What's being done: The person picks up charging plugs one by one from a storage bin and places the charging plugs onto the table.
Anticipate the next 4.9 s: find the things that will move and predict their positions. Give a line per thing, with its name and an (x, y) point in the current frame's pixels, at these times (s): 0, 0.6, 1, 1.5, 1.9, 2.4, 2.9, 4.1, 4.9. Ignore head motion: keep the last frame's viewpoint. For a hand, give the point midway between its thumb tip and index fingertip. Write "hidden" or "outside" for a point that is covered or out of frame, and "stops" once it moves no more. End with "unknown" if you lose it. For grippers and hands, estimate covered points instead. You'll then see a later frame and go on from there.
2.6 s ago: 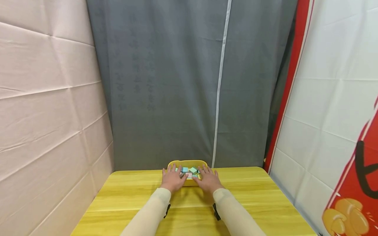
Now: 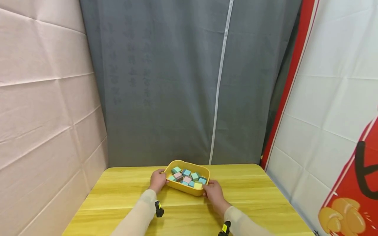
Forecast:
yellow charging plug: (198, 186) (198, 186) (198, 186) (196, 187) (194, 187) (193, 188) (193, 185) (178, 197) (166, 208)
right hand: (205, 185) (203, 192) (203, 191) (191, 187) (191, 191) (191, 191) (190, 188) (174, 200) (162, 213)

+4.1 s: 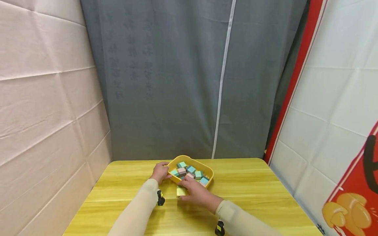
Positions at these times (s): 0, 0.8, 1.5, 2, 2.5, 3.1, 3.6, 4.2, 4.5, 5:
yellow charging plug: (181, 191) (169, 202) (163, 206) stops
right hand: (177, 194) (165, 206) (159, 210) (159, 210) (162, 206) (183, 182) stops

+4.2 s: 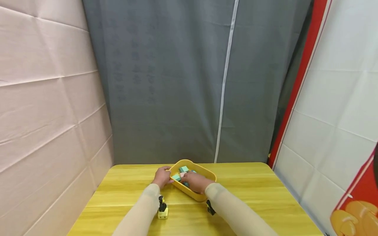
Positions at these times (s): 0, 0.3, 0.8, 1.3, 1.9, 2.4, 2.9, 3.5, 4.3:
blue charging plug: (186, 183) (186, 183) (186, 182) (189, 178) (188, 184) (184, 193) (181, 200) (174, 208) (173, 211)
right hand: (183, 187) (183, 186) (182, 186) (185, 181) (184, 187) (180, 196) (176, 204) (171, 214) (168, 215)

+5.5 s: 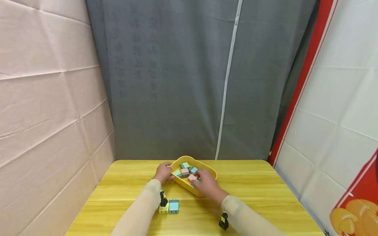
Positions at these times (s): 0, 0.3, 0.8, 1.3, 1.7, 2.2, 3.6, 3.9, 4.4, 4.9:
pink charging plug: (192, 178) (192, 178) (192, 178) (191, 177) (190, 177) (190, 176) (193, 179) (191, 184) (189, 190) (186, 195)
right hand: (192, 181) (194, 178) (192, 178) (190, 181) (190, 179) (190, 179) (190, 181) (187, 187) (185, 193) (182, 199)

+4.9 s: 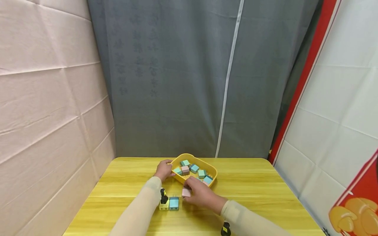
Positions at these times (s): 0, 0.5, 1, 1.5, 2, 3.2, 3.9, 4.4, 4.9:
pink charging plug: (186, 193) (185, 199) (183, 202) stops
right hand: (183, 196) (180, 203) (179, 205) (179, 206) (179, 207) (196, 179) (200, 175) stops

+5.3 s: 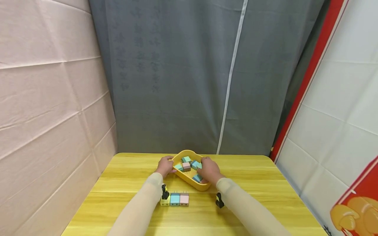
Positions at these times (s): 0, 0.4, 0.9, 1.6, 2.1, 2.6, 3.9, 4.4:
green charging plug: (200, 167) (199, 166) (199, 174) (196, 187) (194, 193) (193, 197) stops
right hand: (199, 168) (198, 167) (196, 176) (193, 189) (191, 195) (190, 200) (191, 201) (198, 187)

